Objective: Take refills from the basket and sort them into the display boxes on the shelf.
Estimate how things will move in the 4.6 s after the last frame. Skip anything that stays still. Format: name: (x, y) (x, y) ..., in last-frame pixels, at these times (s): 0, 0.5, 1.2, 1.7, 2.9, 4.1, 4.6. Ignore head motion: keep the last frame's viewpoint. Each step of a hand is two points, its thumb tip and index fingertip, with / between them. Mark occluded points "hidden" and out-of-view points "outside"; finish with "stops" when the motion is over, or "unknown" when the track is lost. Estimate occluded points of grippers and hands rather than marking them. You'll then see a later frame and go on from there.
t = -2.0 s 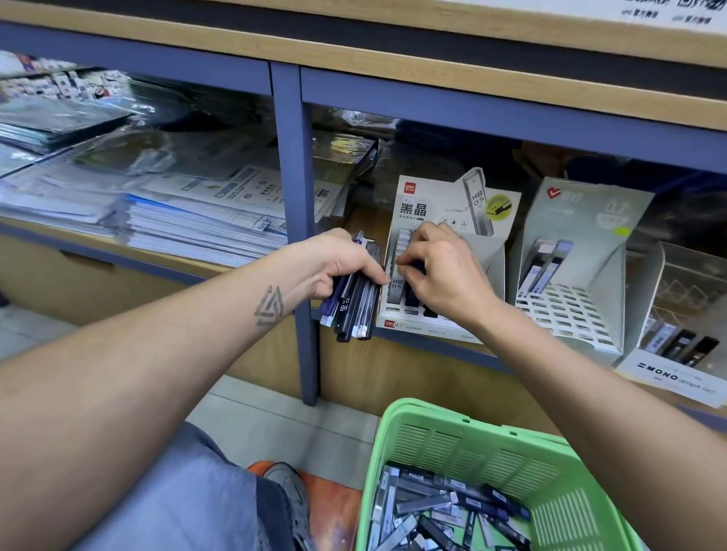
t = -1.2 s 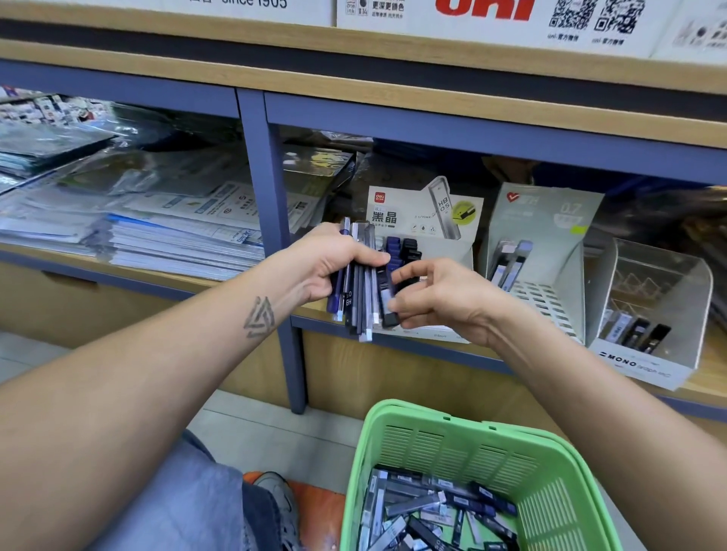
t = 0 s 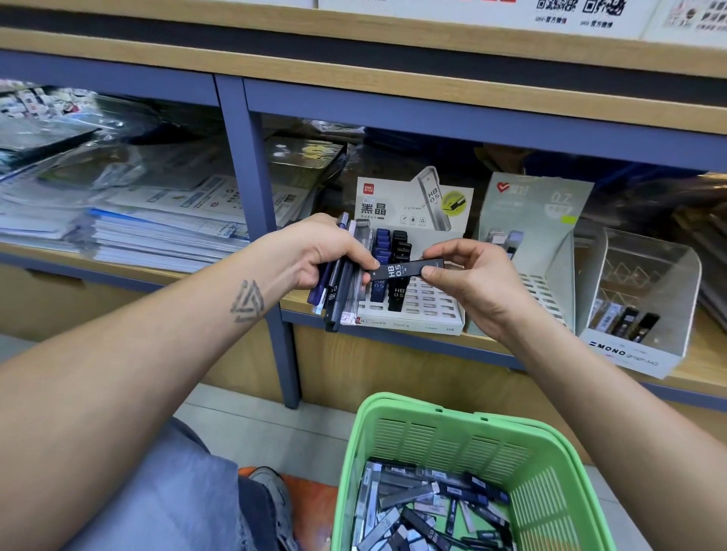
bunch of lead refill cases: (340, 279) (325, 264) (372, 246) (371, 247) (370, 250) (416, 241) (460, 262)
black HB refill case: (407, 269) (413, 276) (446, 253) (428, 256) (414, 246) hidden hidden
translucent grey refill case: hidden hidden hidden hidden hidden (476, 219) (510, 224)
left hand: (371, 274)/(371, 261) (355, 258)/(356, 250) (398, 230)/(396, 227) (393, 237)/(393, 234) (391, 242)/(392, 241) (456, 212)/(450, 216) (498, 262)/(496, 256)
right hand: (423, 276)/(425, 258) (428, 261)/(433, 248) (432, 231)/(433, 221) (431, 248)/(428, 238) (429, 235)/(413, 226) (510, 233)/(504, 217) (566, 220)/(555, 224)

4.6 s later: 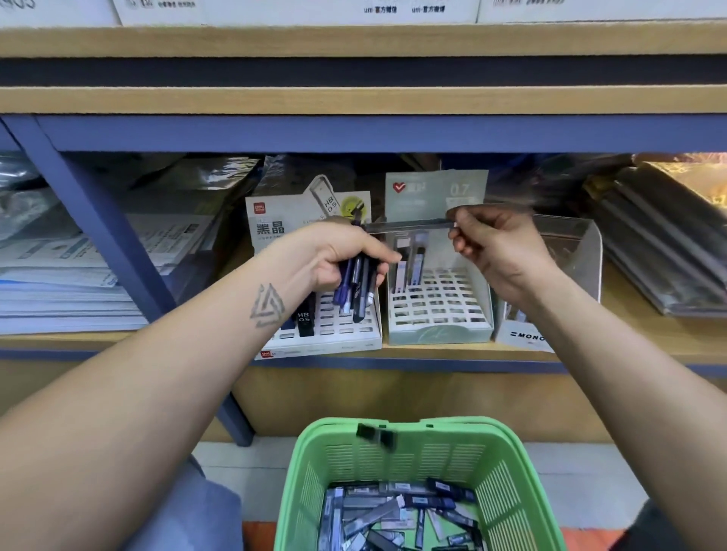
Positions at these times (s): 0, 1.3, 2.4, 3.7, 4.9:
bunch of lead refill cases: (356, 276) (365, 293) (366, 298) (342, 292) (361, 311)
translucent grey refill case: (409, 225) (401, 271) hidden (401, 275) (401, 275)
white and grey refill case: hidden hidden (403, 280) (414, 257) (409, 281)
left hand: (395, 269)/(391, 264) (385, 282)/(376, 266) (413, 272)/(425, 285) (375, 287)/(365, 268) (389, 292)/(377, 285)
right hand: (461, 213)/(451, 219) (410, 247)/(403, 241) (417, 241)/(429, 232) (447, 241)/(454, 232) (418, 257)/(419, 256)

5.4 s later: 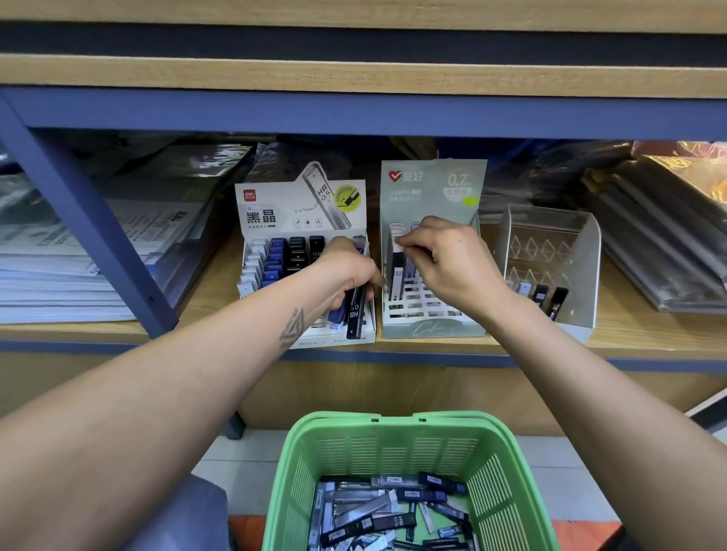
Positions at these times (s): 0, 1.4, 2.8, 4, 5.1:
bunch of lead refill cases: (353, 304) (376, 283) (462, 301) (442, 321) (325, 295)
small pale blue refill case: hidden (446, 261) (555, 268) hidden hidden
lavender and grey refill case: hidden hidden hidden (486, 311) (441, 312)
left hand: (381, 285)/(370, 271) (428, 264)/(428, 257) (488, 293)/(491, 281) (486, 316)/(491, 309) (392, 252)/(386, 265)
right hand: (408, 245)/(397, 238) (472, 255)/(469, 254) (565, 255)/(566, 246) (469, 268)/(463, 253) (382, 272)/(395, 267)

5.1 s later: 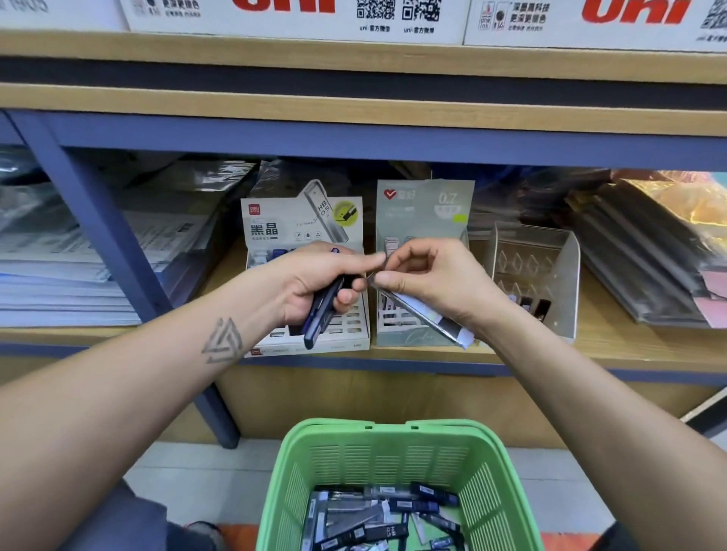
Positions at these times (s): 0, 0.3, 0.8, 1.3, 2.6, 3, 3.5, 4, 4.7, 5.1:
bunch of lead refill cases: (323, 302) (303, 295) (333, 308) (343, 315) (338, 301) (324, 297) (246, 288) (287, 252) (291, 254) (293, 255)
lavender and grey refill case: (426, 315) (393, 284) (443, 248) (412, 263) stops
black HB refill case: hidden hidden hidden hidden (358, 294) (385, 254) (333, 244) (319, 266) stops
left hand: (386, 263)/(380, 275) (346, 260)/(346, 266) (367, 285)/(359, 285) (371, 285)/(364, 286) (346, 230)/(341, 255) (363, 234)/(358, 252) (291, 267)/(287, 259) (290, 269)/(290, 250) stops
right hand: (376, 281)/(388, 277) (377, 276)/(383, 268) (457, 220)/(460, 208) (422, 242)/(416, 237) (365, 314)/(369, 306) (415, 258)/(412, 246) (360, 239)/(363, 225) (324, 244)/(316, 229) (303, 256)/(319, 252) (308, 247)/(321, 243)

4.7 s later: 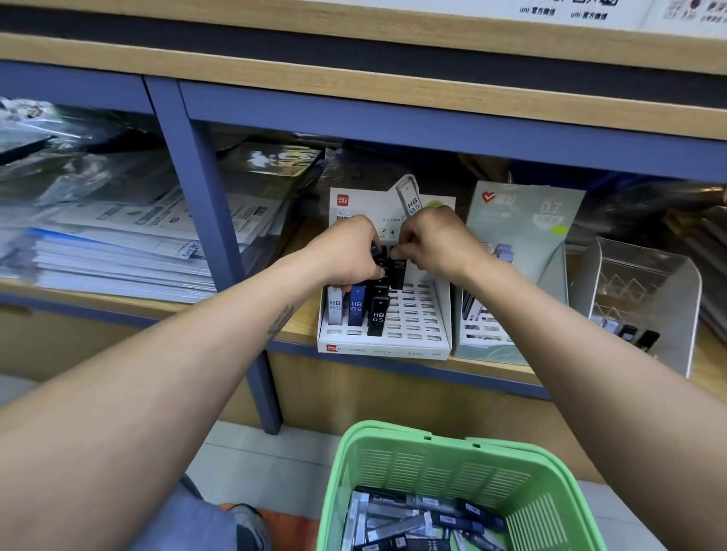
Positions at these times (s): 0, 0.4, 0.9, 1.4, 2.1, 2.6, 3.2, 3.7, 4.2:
bunch of lead refill cases: (376, 251) (377, 252) (376, 252) (377, 251) (437, 284) (431, 283) (463, 297) (589, 300) (580, 316)
small black refill case: hidden hidden hidden hidden hidden (476, 253) (547, 290) (660, 311) (658, 344)
left hand: (379, 268)/(375, 252) (380, 268)/(374, 251) (378, 267)/(374, 251) (380, 264)/(377, 250) (458, 211)/(452, 247) (447, 196)/(443, 231) (520, 285)/(518, 279) (615, 322)/(618, 316) (571, 329)/(578, 331)
right hand: (389, 255)/(405, 251) (393, 246)/(405, 242) (406, 248)/(408, 249) (413, 252)/(397, 249) (447, 294)/(464, 293) (487, 280)/(491, 284) (566, 313)/(574, 290) (684, 311)/(688, 292) (668, 334)/(665, 326)

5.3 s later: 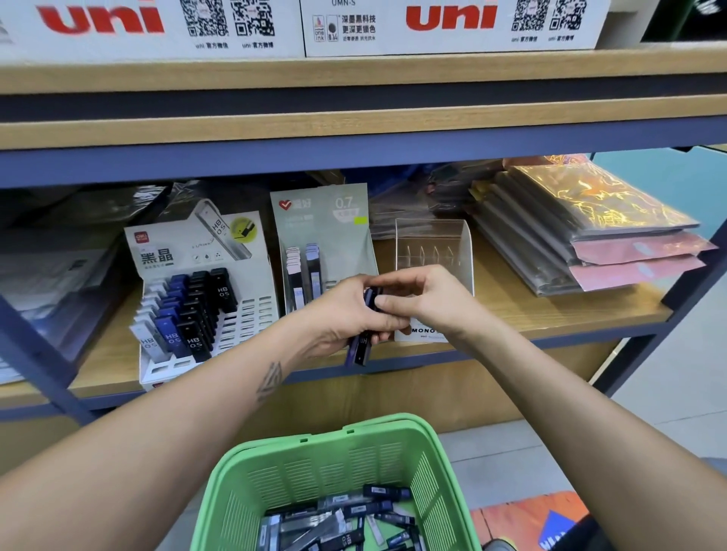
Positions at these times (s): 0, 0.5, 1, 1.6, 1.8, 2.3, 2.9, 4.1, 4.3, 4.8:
black HB refill case: (368, 327) (389, 318) (361, 316) (253, 289) (231, 286) (208, 295) (212, 296) (189, 304) (189, 304) hidden
blue HB refill case: (352, 344) (309, 338) (285, 315) (132, 312) (124, 296) (161, 294) (175, 282) (160, 277) (154, 291) (153, 333)
left hand: (406, 325)/(406, 303) (363, 312)/(365, 314) (333, 292)/(331, 298) (182, 254)/(177, 263) (152, 255)/(153, 262) (165, 259)/(172, 261) (171, 254)/(179, 248) (134, 308)/(131, 290) (133, 322)/(136, 302) (142, 318)/(148, 312)
right hand: (380, 300)/(369, 284) (382, 287)/(373, 277) (342, 308)/(355, 290) (271, 264)/(266, 258) (238, 266)/(229, 260) (212, 280)/(206, 277) (221, 272)/(211, 269) (185, 268)/(184, 256) (170, 269)/(164, 262) (152, 313)/(148, 311)

